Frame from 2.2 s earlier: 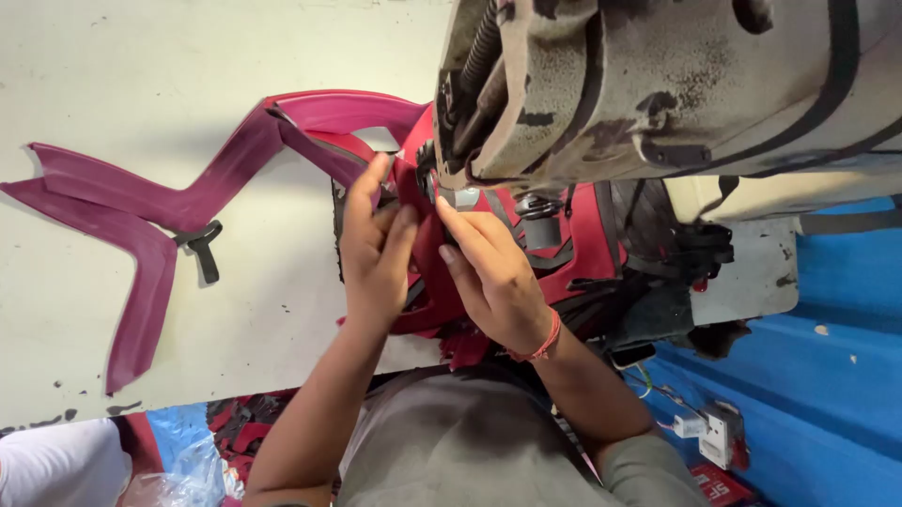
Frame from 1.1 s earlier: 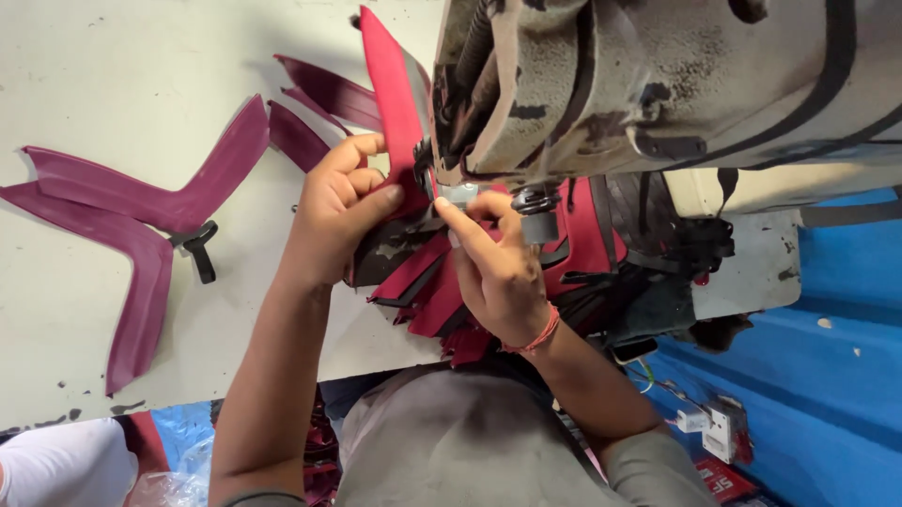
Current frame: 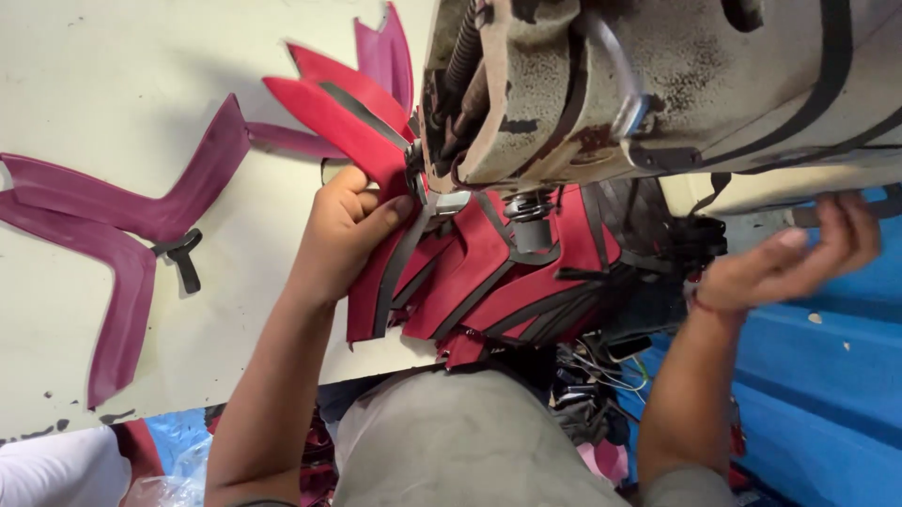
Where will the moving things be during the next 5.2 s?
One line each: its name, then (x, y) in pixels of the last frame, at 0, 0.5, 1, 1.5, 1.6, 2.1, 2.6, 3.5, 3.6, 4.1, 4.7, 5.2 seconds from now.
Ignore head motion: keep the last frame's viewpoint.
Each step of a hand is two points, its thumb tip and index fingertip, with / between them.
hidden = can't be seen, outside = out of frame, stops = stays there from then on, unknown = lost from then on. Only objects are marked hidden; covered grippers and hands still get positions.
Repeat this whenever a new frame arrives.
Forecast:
red V-shaped fabric piece with grey trim: (395, 183) (393, 182) (398, 189) (394, 155) (393, 152) (397, 142) (378, 92) stops
red V-shaped fabric piece with grey trim: hidden hidden hidden hidden hidden hidden (426, 275) (420, 262) (421, 260) (405, 218) (387, 191) (396, 191)
left hand: (397, 204)/(405, 173) (405, 206)/(410, 177) (410, 215)/(395, 193) (432, 305)/(400, 260) (426, 293)/(394, 249) (408, 230)/(392, 183) (427, 265)/(402, 216) (411, 263)/(381, 207) (411, 279)/(387, 219) (395, 239)/(381, 172) (400, 218)/(399, 178) (398, 205)/(374, 172)
right hand: (794, 236)/(820, 197) (816, 236)/(808, 201) (432, 259)/(438, 199) (443, 240)/(434, 196) (442, 239)/(432, 197) (461, 230)/(476, 195) (455, 300)/(465, 267) (439, 240)/(430, 194) (438, 237)/(429, 192) (436, 243)/(427, 198) (455, 240)/(437, 197) (486, 287)/(478, 276)

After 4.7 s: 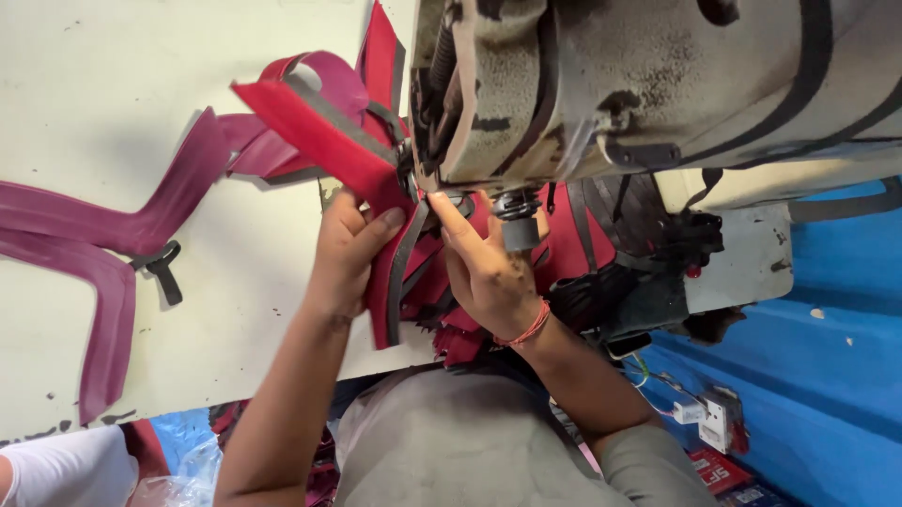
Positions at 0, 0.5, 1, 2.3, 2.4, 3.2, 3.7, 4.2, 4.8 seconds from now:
red V-shaped fabric piece with grey trim: (388, 190) (397, 190) (385, 178) (393, 174) (390, 170) (403, 179) (367, 222) stops
red V-shaped fabric piece with grey trim: hidden hidden hidden hidden hidden (546, 278) (448, 281) (430, 277) (421, 266)
grey metal sewing machine lever: (846, 208) (846, 208) (822, 215) (846, 212) stops
left hand: (401, 217)/(400, 177) (398, 204)/(374, 171) (391, 205)/(391, 168) (416, 279)/(390, 242) (420, 299)/(395, 260) (400, 218)/(389, 173) (461, 287)/(464, 253) (410, 228)/(383, 172) (416, 305)/(392, 239)
right hand: (456, 239)/(438, 195) (487, 286)/(479, 275) (774, 239)/(795, 204) (439, 245)/(429, 197) (436, 247)/(428, 200) (556, 246)/(560, 208) (459, 315)/(456, 309) (440, 253)/(434, 207) (436, 251)/(427, 195)

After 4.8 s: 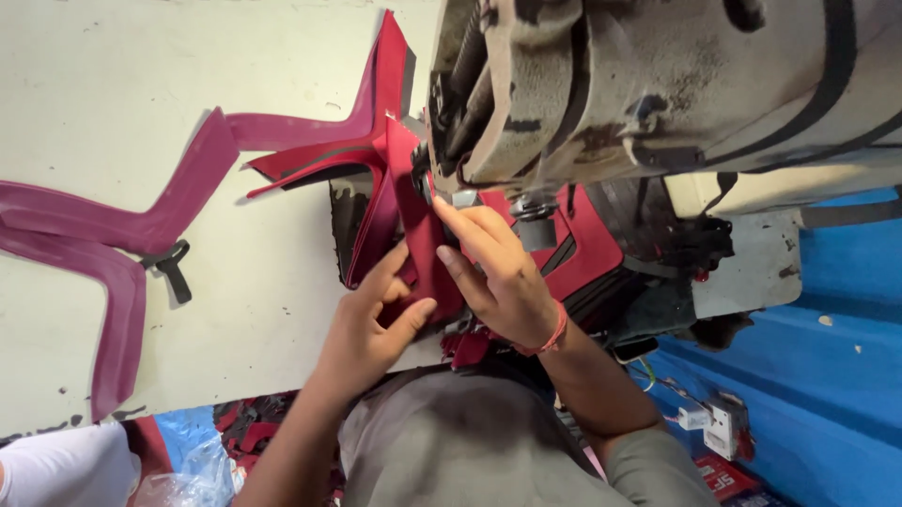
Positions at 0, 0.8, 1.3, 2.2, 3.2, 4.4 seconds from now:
red V-shaped fabric piece with grey trim: (430, 268) (402, 195) (409, 205) (392, 183) (406, 201) (397, 168)
grey metal sewing machine lever: (853, 214) (853, 214) (853, 214) (833, 221) (863, 219) (863, 219)
left hand: (424, 307)/(400, 241) (391, 203)/(384, 139) (409, 217)/(408, 180) (395, 203)/(401, 162) (414, 220)/(400, 190) (413, 264)/(391, 217)
right hand: (445, 253)/(438, 197) (457, 247)/(438, 203) (471, 245)/(450, 201) (746, 239)/(766, 208) (446, 264)/(450, 207) (517, 272)/(522, 251)

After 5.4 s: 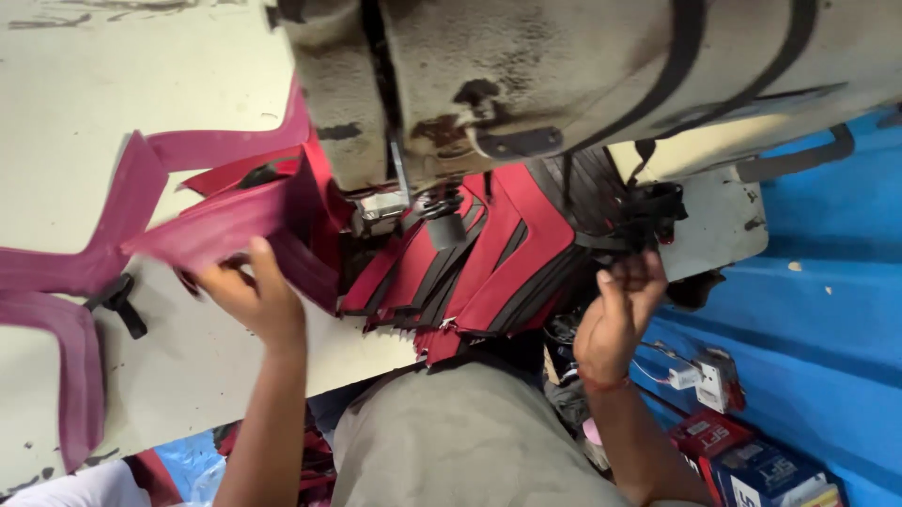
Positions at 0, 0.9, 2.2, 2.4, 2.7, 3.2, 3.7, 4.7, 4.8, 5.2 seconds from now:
red V-shaped fabric piece with grey trim: (247, 218) (216, 282) stops
red V-shaped fabric piece with grey trim: hidden hidden hidden (458, 284) (377, 293) (383, 293) (376, 282) (322, 204) (330, 208) (337, 209)
stack of red and grey fabric pieces: (507, 253) (545, 246) (464, 268) stops
left hand: (269, 245)/(242, 236) (543, 331)/(540, 240) (449, 277)/(435, 259) (453, 358)/(463, 337) (367, 276)/(324, 224) (355, 243)/(327, 197) (388, 308)/(358, 248) (328, 216)/(330, 168) (337, 224)/(340, 190) (350, 227)/(331, 206)
right hand: (605, 277)/(644, 249) (566, 289)/(570, 236) (544, 304)/(560, 279) (491, 288)/(508, 232) (419, 304)/(411, 253) (393, 261)/(373, 214) (386, 254)/(368, 203) (408, 239)/(374, 205) (414, 240)/(380, 202) (416, 241)/(393, 197)

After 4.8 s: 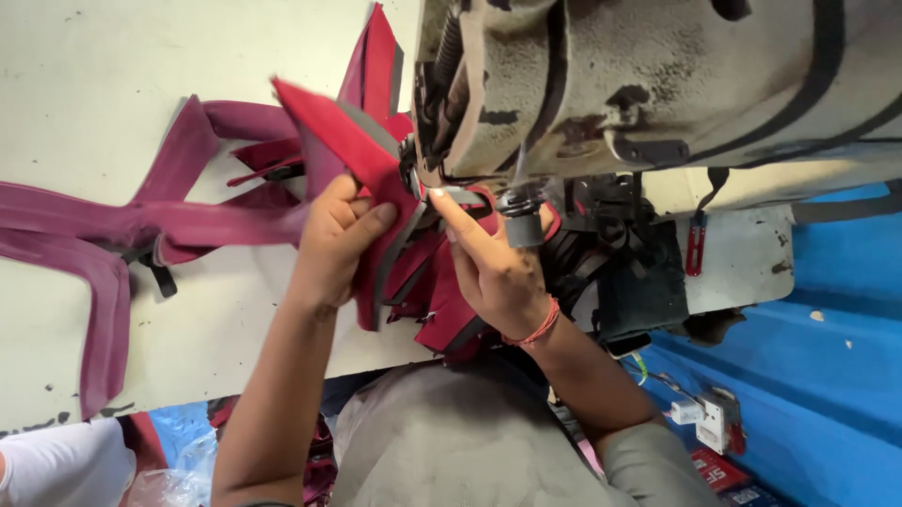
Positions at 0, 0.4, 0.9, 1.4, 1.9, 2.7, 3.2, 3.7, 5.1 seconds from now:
red V-shaped fabric piece with grey trim: (388, 190) (393, 195) (376, 175) (385, 188) (388, 191) (390, 151) (298, 136) stops
red V-shaped fabric piece with grey trim: hidden hidden hidden hidden hidden hidden (444, 255) (431, 273) (382, 181)
left hand: (387, 208)/(392, 176) (398, 213)/(382, 190) (384, 203)/(386, 168) (392, 201)/(399, 172) (400, 217)/(388, 214) (403, 245)/(387, 197) (435, 267)/(395, 207) (404, 228)/(384, 173) (383, 204)/(392, 155)
right hand: (460, 233)/(435, 191) (462, 235)/(449, 188) (755, 222)/(796, 197) (807, 243)/(801, 209) (429, 250)/(428, 193) (468, 233)/(479, 184) (452, 303)/(462, 282) (438, 244)/(432, 196) (452, 230)/(432, 190)

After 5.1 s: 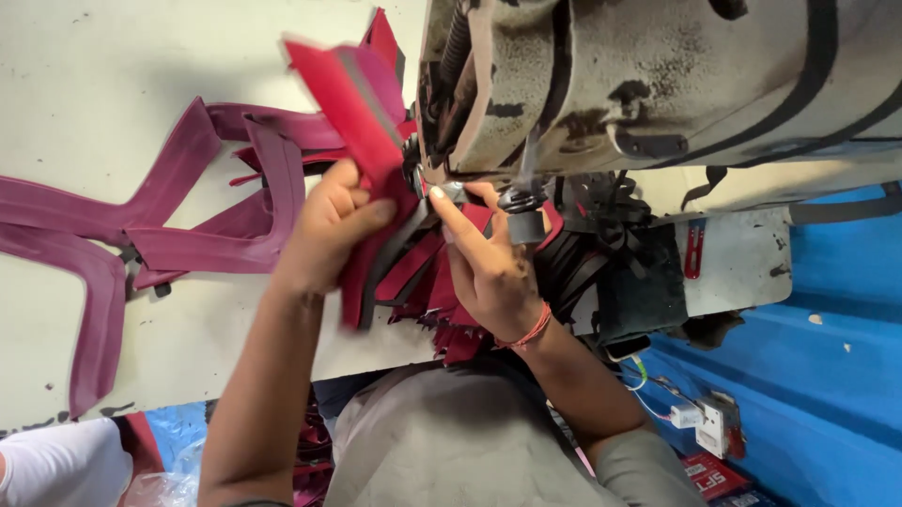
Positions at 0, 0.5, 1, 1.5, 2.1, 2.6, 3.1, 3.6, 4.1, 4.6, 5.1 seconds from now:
red V-shaped fabric piece with grey trim: (388, 183) (398, 195) (388, 180) (388, 186) (393, 187) (392, 142) (400, 132) (382, 105) stops
red V-shaped fabric piece with grey trim: hidden hidden hidden hidden hidden hidden hidden (432, 276) (401, 297) (431, 284) (424, 269)
grey metal sewing machine lever: (846, 213) (846, 213) (827, 218) (846, 212) stops
left hand: (388, 206)/(397, 158) (415, 217)/(397, 193) (395, 205)/(395, 181) (396, 198)/(406, 161) (408, 228)/(397, 211) (424, 300)/(395, 256) (405, 230)/(387, 182) (426, 284)/(423, 272) (374, 290)/(373, 275) (413, 241)/(380, 185) (409, 278)/(378, 221)
right hand: (456, 232)/(437, 192) (472, 237)/(456, 204) (739, 228)/(781, 206) (755, 235)/(779, 204) (433, 247)/(432, 194) (439, 241)/(432, 195) (517, 211)/(537, 212) (455, 313)/(466, 287) (523, 252)/(533, 230) (438, 249)/(435, 203) (439, 251)/(431, 199)

